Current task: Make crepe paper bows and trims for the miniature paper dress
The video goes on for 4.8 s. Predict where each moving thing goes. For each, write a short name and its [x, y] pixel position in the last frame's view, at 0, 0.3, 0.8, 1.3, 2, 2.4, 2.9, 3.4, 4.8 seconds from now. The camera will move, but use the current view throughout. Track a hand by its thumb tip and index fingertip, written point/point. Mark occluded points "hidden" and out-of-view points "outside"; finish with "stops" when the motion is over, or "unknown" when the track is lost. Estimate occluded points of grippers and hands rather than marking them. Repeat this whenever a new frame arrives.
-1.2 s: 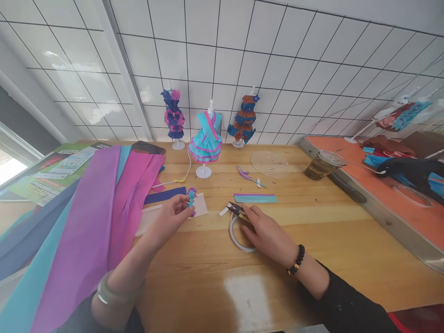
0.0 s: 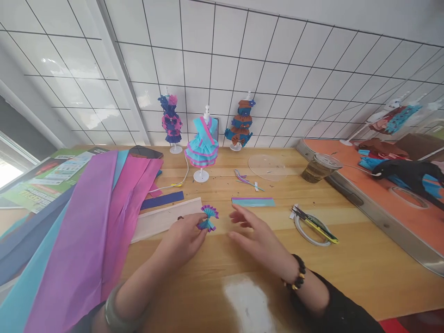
pleated turquoise and purple paper bow: [207, 218] [209, 220] [210, 222] [212, 223] [210, 226] [212, 218] [213, 217] [208, 222] [216, 211]
left hand: [204, 230]/[208, 219] [203, 231]/[210, 223] [211, 231]/[213, 226] [207, 234]/[214, 229] [205, 230]/[207, 222] [190, 206]/[183, 227] [203, 214]/[205, 217] [205, 218]/[204, 225] [209, 227]/[209, 226]
right hand: [232, 231]/[232, 204] [210, 215]/[212, 198] [214, 221]/[214, 203] [212, 227]/[212, 204] [211, 229]/[212, 203] [217, 215]/[218, 200] [216, 216]/[218, 200] [209, 226]/[211, 205] [219, 210]/[223, 198]

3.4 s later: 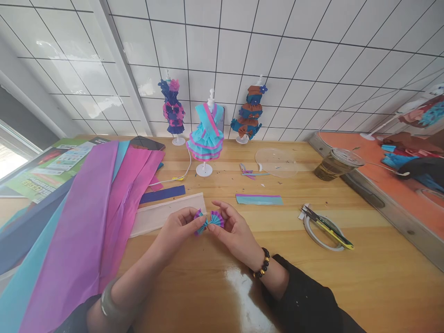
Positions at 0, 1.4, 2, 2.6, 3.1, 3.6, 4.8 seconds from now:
pleated turquoise and purple paper bow: [210, 221] [219, 209] [217, 210] [217, 210] [217, 211] [219, 210] [214, 218]
left hand: [206, 217]/[205, 224] [210, 226]/[210, 225] [204, 221]/[206, 220] [204, 222]/[206, 226] [208, 226]/[209, 233] [208, 227]/[211, 233] [200, 218]/[201, 207]
right hand: [210, 226]/[213, 203] [222, 209]/[226, 195] [220, 211]/[224, 198] [221, 210]/[226, 196] [221, 211]/[226, 196] [222, 209]/[228, 195] [216, 218]/[220, 198]

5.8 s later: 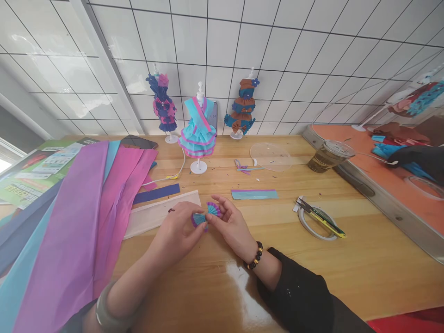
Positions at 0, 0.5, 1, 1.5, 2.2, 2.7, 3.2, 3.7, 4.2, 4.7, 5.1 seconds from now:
pleated turquoise and purple paper bow: [206, 215] [205, 217] [199, 211] [198, 210] [197, 211] [198, 212] [198, 213] [198, 211] [199, 210] [201, 211] [212, 226]
left hand: [202, 224]/[206, 214] [198, 221]/[203, 219] [194, 217]/[196, 213] [194, 217]/[197, 215] [191, 216]/[195, 215] [191, 216]/[195, 214] [192, 218]/[198, 214] [193, 215]/[196, 213] [192, 214]/[195, 213] [193, 216]/[196, 215] [201, 227]/[208, 227]
right hand: [208, 215]/[212, 197] [203, 221]/[207, 200] [206, 217]/[210, 198] [210, 217]/[207, 216] [209, 217]/[207, 219] [210, 218]/[207, 221] [211, 215]/[210, 218] [211, 215]/[209, 219] [211, 216]/[209, 219] [217, 208]/[215, 203] [214, 213]/[214, 199]

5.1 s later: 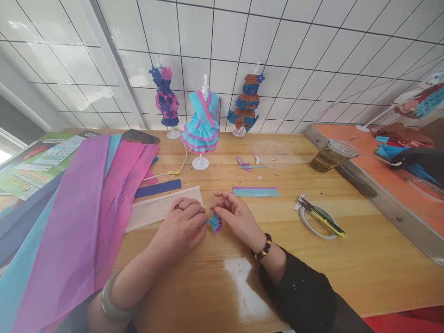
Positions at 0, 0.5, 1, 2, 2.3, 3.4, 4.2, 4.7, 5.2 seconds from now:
pleated turquoise and purple paper bow: [213, 222] [213, 226] [214, 223] [207, 222] [207, 222] [219, 195] [221, 192] [229, 187] [228, 187]
mini mannequin in turquoise and pink paper dress: [202, 122] [202, 122] [202, 122] [202, 122] [202, 122] [202, 122] [199, 131] [203, 126] [204, 124]
left hand: [202, 222]/[210, 222] [200, 224]/[210, 225] [200, 223]/[209, 227] [201, 221]/[206, 222] [202, 223]/[208, 222] [193, 189]/[185, 177] [201, 153]/[198, 150] [187, 130]/[165, 110] [212, 119]/[183, 87]
right hand: [216, 209]/[216, 195] [220, 218]/[213, 201] [219, 213]/[218, 196] [213, 222]/[208, 219] [213, 223]/[209, 221] [226, 203]/[226, 202] [227, 200]/[228, 200] [234, 192]/[232, 193] [234, 192]/[233, 193]

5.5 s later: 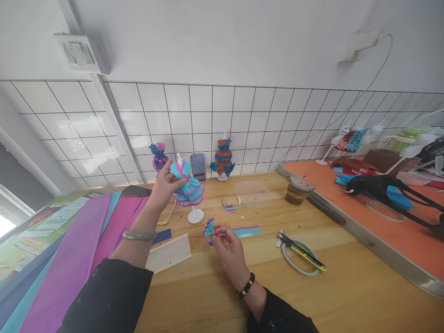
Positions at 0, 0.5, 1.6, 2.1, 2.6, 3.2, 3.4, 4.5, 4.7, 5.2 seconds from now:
pleated turquoise and purple paper bow: [210, 231] [231, 214] [204, 211] [191, 206] [193, 206] stops
mini mannequin in turquoise and pink paper dress: [186, 185] [193, 218] [188, 219] [189, 219] [191, 219] stops
left hand: [187, 179]/[174, 160] [192, 203]/[193, 178] [188, 208]/[187, 176] [189, 210]/[188, 175] [192, 209]/[192, 176] stops
right hand: [213, 235]/[214, 237] [232, 223]/[232, 222] [211, 213]/[210, 211] [205, 208]/[199, 210] [207, 207]/[199, 207] [206, 208]/[198, 208] stops

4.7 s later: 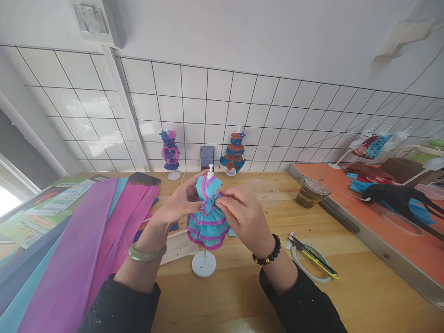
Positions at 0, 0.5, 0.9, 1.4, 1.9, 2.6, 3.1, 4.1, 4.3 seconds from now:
pleated turquoise and purple paper bow: [210, 203] [211, 204] [212, 203] [216, 197] [216, 196] [215, 192] [214, 192] [216, 187] [215, 186]
mini mannequin in turquoise and pink paper dress: [207, 215] [209, 214] [210, 211] [210, 206] [210, 204] [208, 199] [209, 199] [209, 193] [207, 191]
left hand: [211, 205]/[211, 171] [210, 205]/[210, 170] [211, 203]/[206, 167] [211, 199]/[203, 164] [212, 198]/[202, 162] [210, 194]/[199, 160] [210, 194]/[199, 159] [213, 190]/[192, 157] [212, 188]/[189, 156]
right hand: [224, 204]/[216, 204] [223, 204]/[217, 204] [226, 205]/[215, 204] [228, 201]/[216, 199] [228, 202]/[215, 195] [230, 201]/[225, 180] [230, 201]/[223, 181] [241, 193]/[238, 176] [248, 192]/[244, 175]

